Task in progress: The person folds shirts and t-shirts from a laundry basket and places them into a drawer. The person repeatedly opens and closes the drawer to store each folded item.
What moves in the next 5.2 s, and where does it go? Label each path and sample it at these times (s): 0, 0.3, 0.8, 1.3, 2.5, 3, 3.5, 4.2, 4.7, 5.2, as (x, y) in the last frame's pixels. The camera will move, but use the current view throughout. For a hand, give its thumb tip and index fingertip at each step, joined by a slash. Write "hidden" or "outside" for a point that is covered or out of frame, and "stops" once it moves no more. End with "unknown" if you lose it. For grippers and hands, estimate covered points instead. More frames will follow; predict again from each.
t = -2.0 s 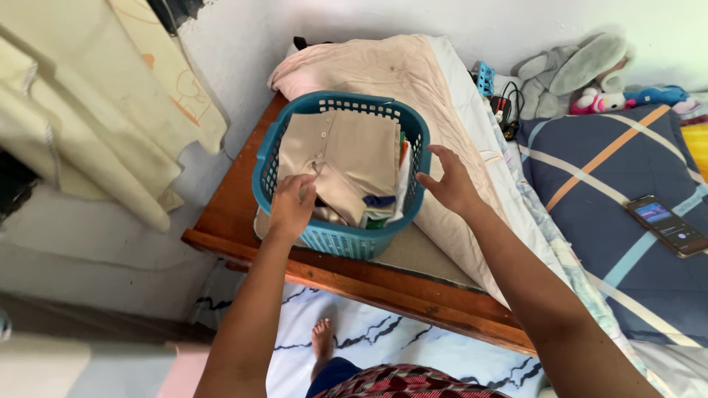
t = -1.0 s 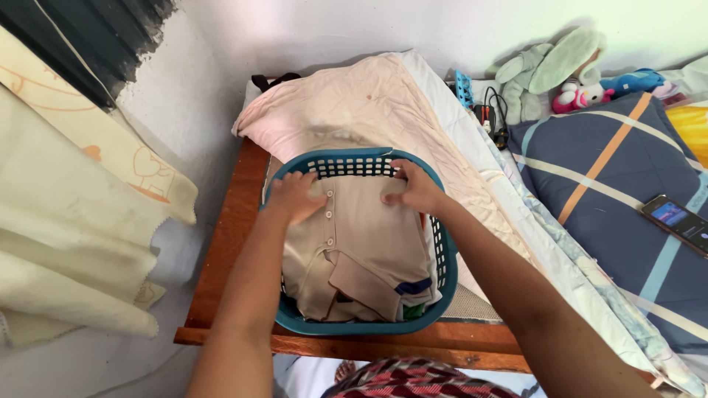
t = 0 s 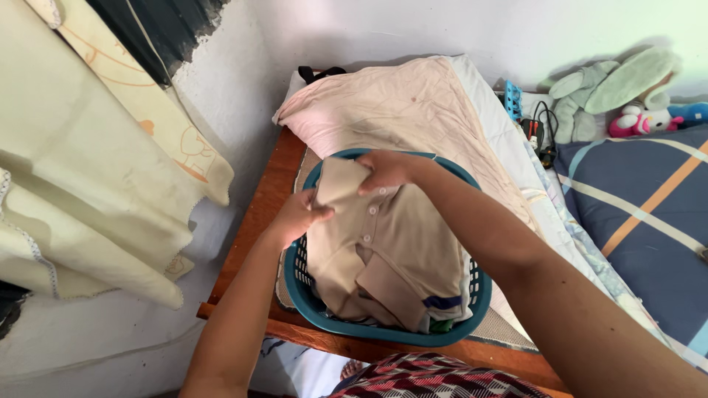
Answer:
beige polo shirt: (382, 243) (388, 231) (411, 220) (416, 225) (396, 220) (401, 239) (399, 227) (302, 282) stops
left hand: (337, 211)/(333, 200) (344, 209)/(342, 200) (393, 157)/(396, 142) (430, 168)/(440, 154) (312, 213)/(319, 209) (334, 208)/(334, 208) (342, 212)/(331, 206) (303, 238)/(273, 215) (253, 363)/(205, 348) outside
right hand: (364, 193)/(357, 176) (383, 175)/(382, 163) (447, 176)/(443, 183) (472, 171)/(469, 167) (441, 169)/(441, 155) (451, 205)/(444, 199) (449, 205)/(445, 187) (432, 186)/(448, 154) (299, 276)/(283, 226) outside

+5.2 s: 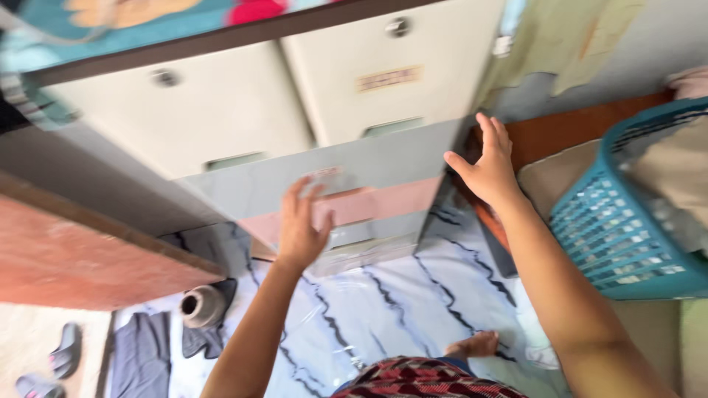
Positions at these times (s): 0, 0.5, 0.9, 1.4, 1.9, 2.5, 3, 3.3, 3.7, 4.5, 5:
beige polo shirt: (677, 168) (677, 168) (677, 168) (677, 168) (677, 168) (677, 168) (677, 168) (677, 168) outside outside outside
wide grey-blue plastic drawer: (332, 174) (315, 184) (314, 195) (319, 265) (328, 314) (314, 302) stops
left hand: (329, 212)/(319, 184) (216, 190)/(174, 179) (218, 205)/(183, 200) (202, 298)/(182, 287) (190, 362)/(177, 345) (221, 255)/(213, 230) (640, 211)/(636, 182) (655, 190)/(618, 163) (646, 185)/(609, 186) (705, 161)/(689, 166) (638, 97)/(620, 93)
right hand: (448, 157)/(481, 115) (408, 158)/(437, 133) (410, 170)/(440, 147) (448, 241)/(464, 228) (475, 302)/(494, 291) (556, 262)/(563, 247) outside outside outside outside outside

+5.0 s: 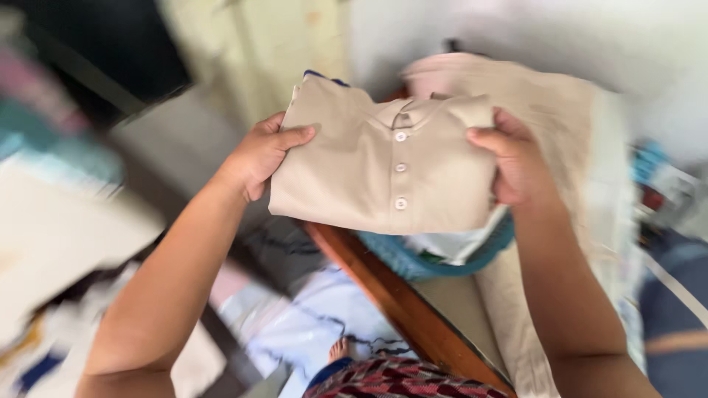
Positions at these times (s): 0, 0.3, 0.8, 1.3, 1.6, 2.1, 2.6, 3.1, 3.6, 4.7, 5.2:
beige polo shirt: (385, 161) (172, 248) outside (97, 368) (84, 367) (72, 365) (64, 376) (82, 368) (74, 379) (74, 379) hidden
wide grey-blue plastic drawer: (260, 381) (260, 381) (260, 381) (260, 381) (260, 381) (260, 381) (260, 381) (260, 381) (260, 381) outside (91, 297)
left hand: (314, 129)/(315, 122) (97, 241)/(118, 218) outside (55, 374)/(14, 395) (15, 370)/outside (1, 395)/outside (53, 357)/(3, 332) (64, 354)/(11, 338) (74, 355)/(25, 323) outside outside
right hand: (473, 136)/(467, 112) (274, 160)/(266, 142) (73, 297)/(75, 280) (119, 292)/(146, 292) (96, 286)/(102, 268) (134, 320)/(142, 280) (66, 343)/(51, 288) (68, 358)/(59, 297) (90, 335)/(87, 280) (149, 266)/(130, 210) (147, 236)/(212, 164)

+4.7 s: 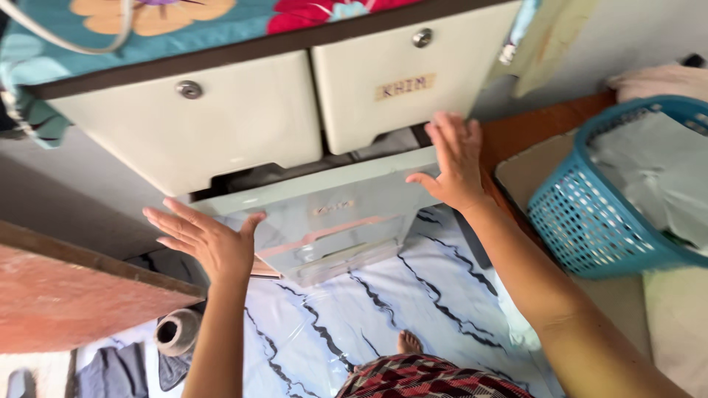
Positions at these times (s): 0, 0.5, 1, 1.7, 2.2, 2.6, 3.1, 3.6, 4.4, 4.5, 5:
wide grey-blue plastic drawer: (330, 205) (342, 189) (338, 182) stops
light grey polo shirt: (658, 171) (658, 171) (658, 171) (658, 171) (658, 171) (658, 171) (659, 196) (685, 182) (681, 161) (686, 162) (681, 166)
left hand: (266, 213)/(169, 199) (266, 198)/(181, 196) (256, 202)/(182, 207) (517, 224)/(511, 175) (656, 227)/(664, 194) (674, 193)/(683, 169) (665, 167)/(676, 150) (682, 131)/(687, 127) outside outside outside
right hand: (407, 180)/(432, 126) (414, 155)/(487, 113) (442, 162)/(491, 129) (677, 250)/outside outside outside outside outside outside outside outside

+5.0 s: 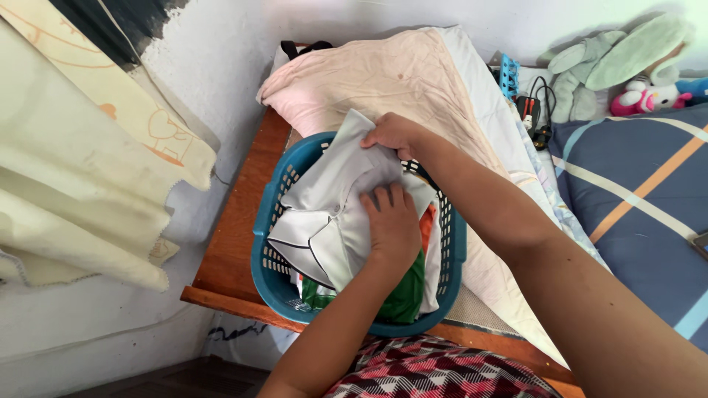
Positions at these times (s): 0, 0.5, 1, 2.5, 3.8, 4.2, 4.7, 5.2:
light grey polo shirt: (337, 205) (332, 200) (376, 180) (364, 253) outside stops
left hand: (411, 214)/(396, 190) (379, 214)/(384, 202) (324, 198)/(340, 182) (301, 216)/(314, 219) (284, 271)/(266, 245) outside outside outside
right hand: (363, 142)/(361, 137) (359, 140)/(356, 137) (420, 140)/(419, 134) (433, 205)/(431, 181) (357, 208)/(367, 164) (202, 371)/(179, 338) outside outside

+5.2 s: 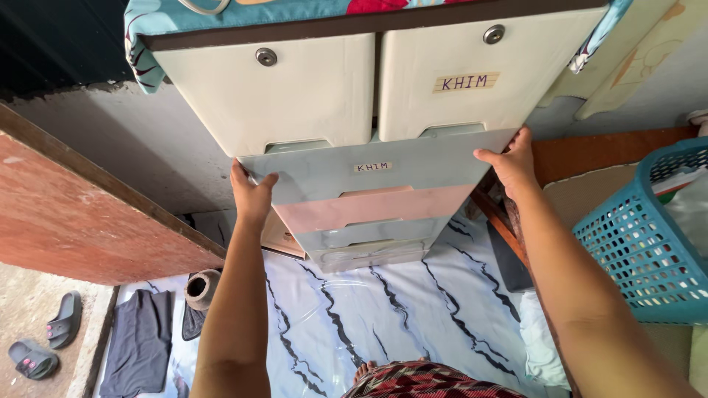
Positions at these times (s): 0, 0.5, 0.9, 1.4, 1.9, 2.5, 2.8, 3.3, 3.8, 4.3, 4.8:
wide grey-blue plastic drawer: (374, 169) (375, 198) (385, 240) (396, 280) (396, 280) (396, 280) (396, 280) hidden hidden hidden hidden
light grey polo shirt: (691, 210) (691, 210) (691, 210) (691, 210) (691, 210) (691, 210) outside outside outside outside outside
left hand: (276, 175)/(240, 155) (261, 217)/(225, 199) (249, 272)/(226, 255) (237, 290)/(228, 255) (515, 194)/(521, 172) (701, 195)/(680, 173) (684, 197)/(655, 194) (675, 206)/(635, 208) outside/(674, 210) outside/(692, 202) outside
right hand: (478, 152)/(507, 127) (494, 183)/(511, 155) (534, 240)/(537, 216) (576, 267)/(570, 241) outside outside outside outside outside outside outside

